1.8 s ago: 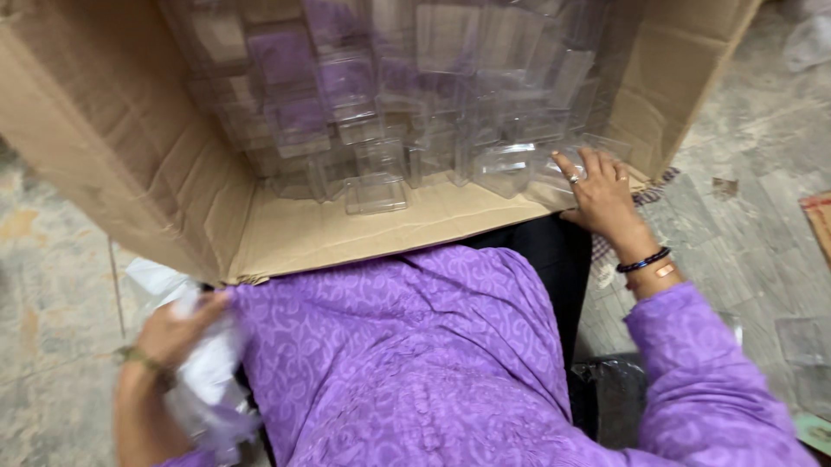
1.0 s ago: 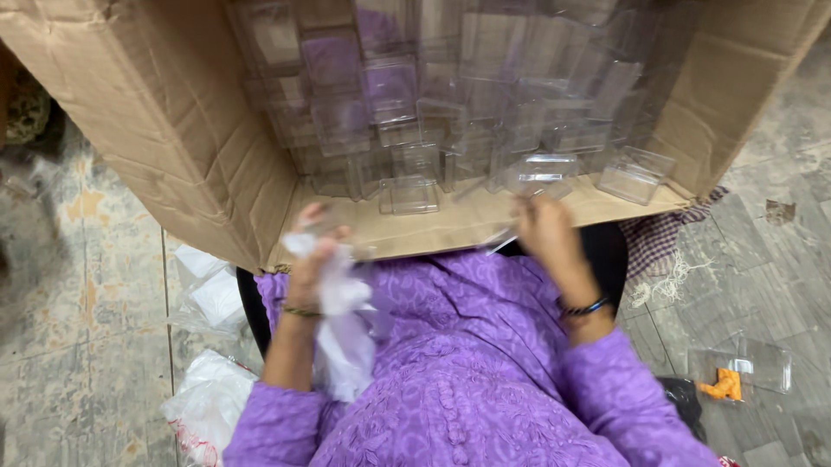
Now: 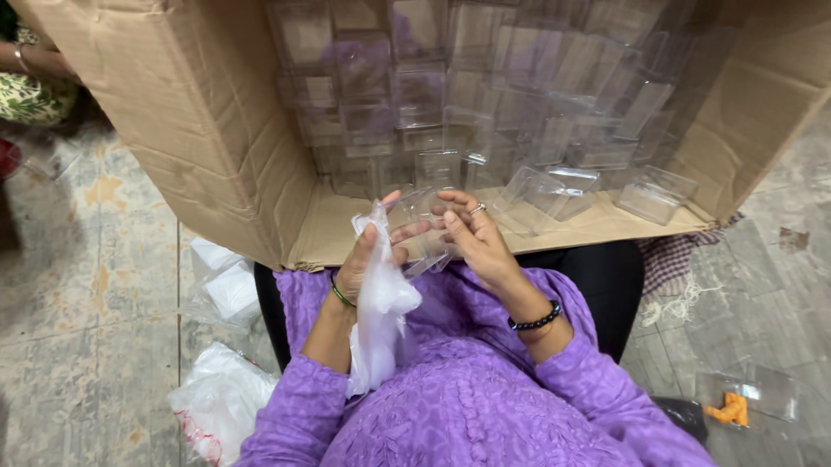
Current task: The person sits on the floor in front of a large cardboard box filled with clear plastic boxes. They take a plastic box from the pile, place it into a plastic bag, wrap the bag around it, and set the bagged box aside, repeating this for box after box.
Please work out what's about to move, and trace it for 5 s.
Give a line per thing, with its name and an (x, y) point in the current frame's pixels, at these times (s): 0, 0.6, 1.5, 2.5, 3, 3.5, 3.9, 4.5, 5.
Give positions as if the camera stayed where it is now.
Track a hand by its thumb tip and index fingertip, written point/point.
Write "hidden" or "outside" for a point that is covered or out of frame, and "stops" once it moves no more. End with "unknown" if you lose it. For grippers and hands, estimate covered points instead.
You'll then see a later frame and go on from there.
bunch of white plastic bags: (379, 305) (392, 317) (388, 288) (435, 247) (319, 293) (416, 310) (461, 256) (422, 326) (418, 326)
clear plastic box half: (413, 244) (415, 228) (437, 198) hidden hidden hidden hidden hidden hidden
clear plastic box lid: (431, 214) (437, 228) (437, 196) hidden hidden hidden hidden hidden hidden
clear plastic box: (530, 197) (530, 197) (530, 197) (517, 207) (427, 183) (434, 178) stops
clear plastic box: hidden hidden hidden hidden (344, 222) (481, 242) (500, 207) (470, 249) (439, 247)
left hand: (369, 229)/(397, 197) (415, 261)/(400, 195) (426, 226)/(416, 229) (459, 199)/(437, 200) (336, 227)/(331, 223) (466, 256)/(471, 240) (508, 205)/(484, 198) (453, 276)/(443, 215) (445, 291)/(427, 208)
right hand: (445, 219)/(441, 194) (435, 273)/(443, 207) (472, 293)/(482, 245) (519, 205)/(550, 176) (426, 187)/(453, 145) (508, 241)/(508, 221) (560, 313)/(612, 277) (464, 297)/(493, 226) (450, 301)/(468, 231)

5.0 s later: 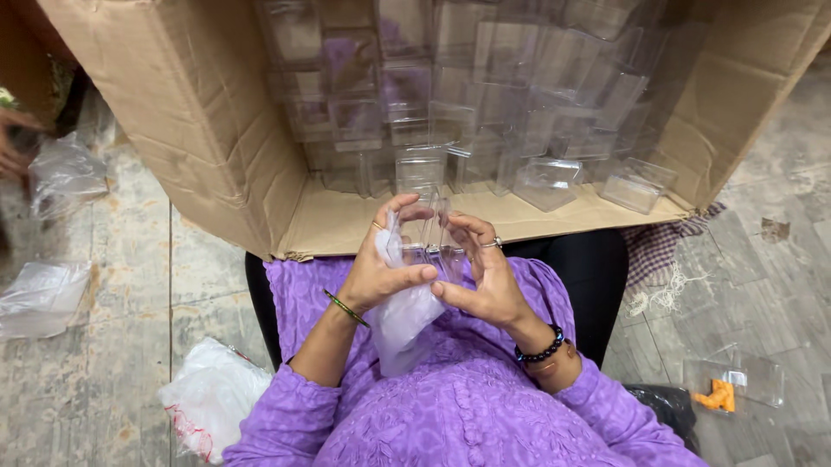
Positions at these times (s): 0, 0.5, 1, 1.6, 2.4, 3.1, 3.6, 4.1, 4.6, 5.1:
bunch of white plastic bags: (405, 311) (390, 339) (365, 344) (363, 314) (415, 200) (417, 262) (400, 310) (403, 324) (406, 327) (410, 331)
clear plastic box: (426, 236) (421, 263) (418, 299) (422, 188) stops
clear plastic box: hidden hidden hidden hidden (551, 234) (471, 207) (426, 228) (427, 244) (426, 249) (427, 253)
left hand: (431, 276)/(413, 197) (431, 308)/(412, 230) (387, 287)/(411, 257) (387, 242)/(386, 259) (465, 131)/(439, 124) (449, 214)/(436, 204) (428, 263)/(414, 201) (434, 282)/(420, 218) (433, 282)/(417, 224) (435, 287)/(421, 227)
right hand: (437, 288)/(453, 220) (437, 317)/(444, 250) (423, 347)/(417, 272) (426, 221)/(419, 192) (543, 244)/(552, 227) (466, 224)/(497, 176) (442, 275)/(457, 213) (444, 287)/(458, 222) (441, 292)/(457, 231) (447, 295)/(462, 235)

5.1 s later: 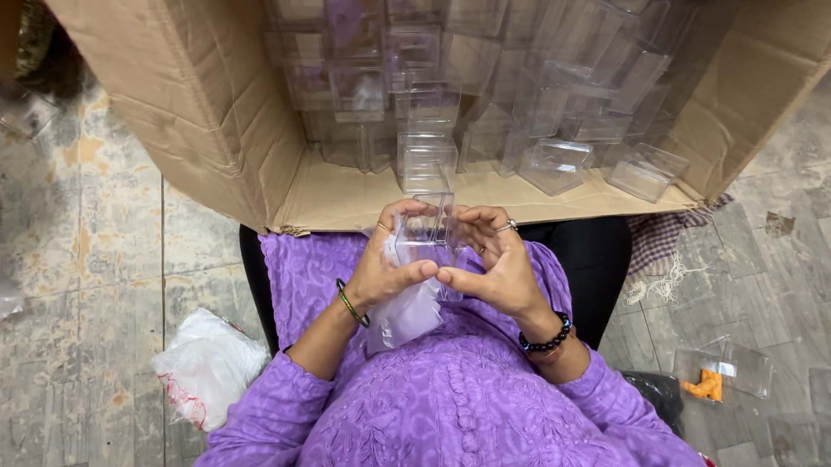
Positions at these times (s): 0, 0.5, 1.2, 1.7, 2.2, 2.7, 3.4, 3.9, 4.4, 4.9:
bunch of white plastic bags: (405, 311) (385, 296) (390, 309) (389, 311) (392, 305) (379, 304) (381, 311) (361, 294) (358, 288) (381, 267)
clear plastic box: (426, 233) (420, 241) (432, 238) (432, 240) (420, 233) (424, 249) (416, 229) (427, 182) (435, 184) (435, 184)
clear plastic box: hidden hidden hidden hidden hidden hidden hidden hidden (470, 74) (428, 124)
left hand: (433, 269)/(421, 206) (408, 223)/(418, 206) (429, 272)/(415, 198) (429, 275)/(416, 197) (426, 257)/(414, 197) (403, 230)/(429, 225) (422, 263)/(407, 191) (375, 227)/(378, 224) (377, 215)/(364, 236) (395, 195)/(386, 173)
right hand: (444, 278)/(463, 217) (439, 295)/(445, 220) (441, 287)/(452, 221) (443, 290)/(452, 226) (431, 273)/(441, 214) (425, 297)/(424, 231) (432, 273)/(434, 214) (434, 211)/(423, 180) (446, 110)/(445, 72) (432, 162)/(447, 136)

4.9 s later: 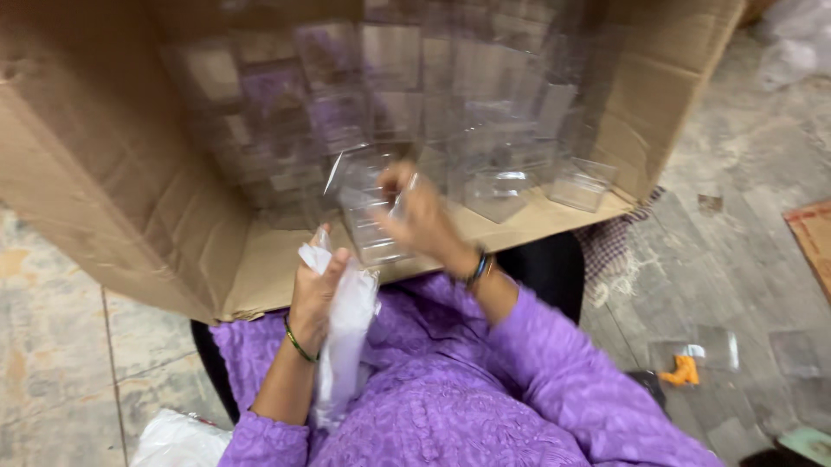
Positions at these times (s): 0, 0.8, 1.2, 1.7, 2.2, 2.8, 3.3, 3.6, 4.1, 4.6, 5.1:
bunch of white plastic bags: (344, 327) (347, 344) (360, 354) (351, 371) (351, 376) (338, 375) (354, 378) (344, 399) (336, 332) (362, 325) (354, 349)
clear plastic box: (364, 179) (362, 274) (391, 258) (383, 279) (383, 288) (379, 304) (386, 292) (386, 330) (392, 255) stops
left hand: (345, 253)/(334, 229) (350, 283)/(363, 256) (383, 302)/(392, 248) (387, 319)/(382, 250) (389, 326)/(375, 250) (364, 309)/(381, 274) (370, 312)/(371, 263) (368, 348)/(375, 296) (338, 256)/(338, 267) (359, 263)/(353, 249) (365, 271)/(363, 269)
right hand: (375, 213)/(384, 187) (501, 211)/(504, 199) (420, 296)/(433, 268) (407, 323)/(413, 263) (409, 330)/(413, 271) (405, 347)/(386, 267) (405, 334)/(401, 260) (405, 350)/(394, 283) (400, 246)/(399, 211) (390, 255)/(384, 245) (402, 254)/(402, 260)

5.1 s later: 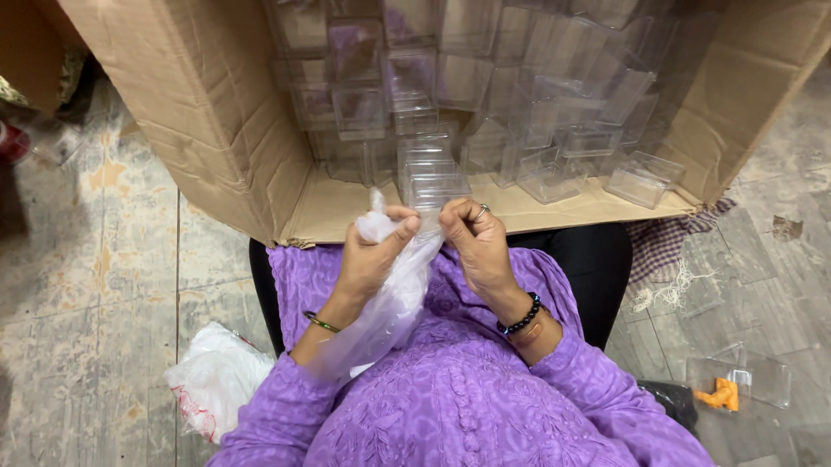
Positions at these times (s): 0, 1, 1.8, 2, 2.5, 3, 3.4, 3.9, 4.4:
bunch of white plastic bags: (390, 296) (410, 276) (236, 379) (247, 356) (334, 290) (407, 283) (408, 287) (338, 328) (400, 261)
clear plastic box: (435, 210) (440, 223) (216, 286) (227, 272) (209, 235) stops
thin plastic bag: (418, 253) (440, 227) (215, 285) (224, 275) (203, 240) stops
thin plastic bag: hidden hidden hidden hidden hidden (422, 275) (413, 278) (419, 296) (441, 221)
left hand: (411, 225)/(410, 224) (406, 220)/(411, 226) (216, 296)/(243, 298) (205, 274)/(220, 299) (330, 207)/(331, 196) (411, 236)/(402, 235) (406, 225)/(403, 247) (361, 271)/(373, 270) (407, 183)/(410, 200)
right hand: (450, 215)/(448, 221) (473, 206)/(477, 223) (413, 251)/(416, 253) (436, 251)/(438, 251) (356, 251)/(357, 208) (439, 222)/(438, 233) (432, 234)/(427, 230) (468, 257)/(462, 247) (463, 184)/(465, 201)

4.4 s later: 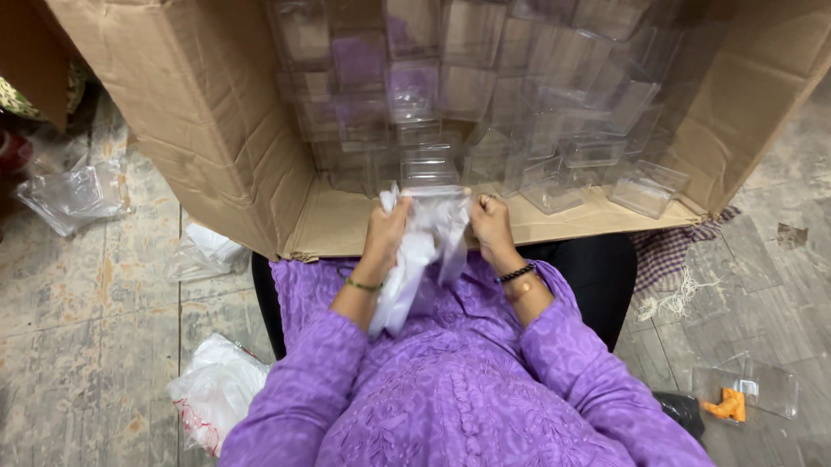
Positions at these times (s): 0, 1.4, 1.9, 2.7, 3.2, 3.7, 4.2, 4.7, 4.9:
bunch of white plastic bags: (403, 270) (252, 320) (418, 287) (404, 287) (409, 302) (400, 250) (392, 269) (290, 396) (246, 396)
clear plastic box: (430, 178) (430, 178) (430, 178) (430, 178) (430, 178) (432, 191) (433, 230) (291, 293) (232, 324)
clear plastic box: (436, 210) (206, 245) (211, 252) stops
thin plastic bag: (444, 231) (207, 249) (211, 258) stops
thin plastic bag: hidden hidden hidden (411, 244) (424, 262) (437, 217) (435, 249) (291, 297) (232, 326)
left hand: (409, 191)/(413, 208) (240, 242)/(219, 263) (410, 237)/(408, 216) (406, 236)/(405, 239) (408, 251)/(416, 254) (398, 173)/(398, 168) (401, 216)/(409, 214) (271, 329)/(293, 334) (216, 316)/(236, 332)
right hand: (465, 193)/(468, 209) (412, 238)/(413, 225) (433, 230)/(431, 229) (438, 234)/(432, 240) (444, 240)/(443, 246) (466, 170)/(465, 169) (457, 204)/(453, 209) (383, 263)/(387, 265) (420, 247)/(425, 253)

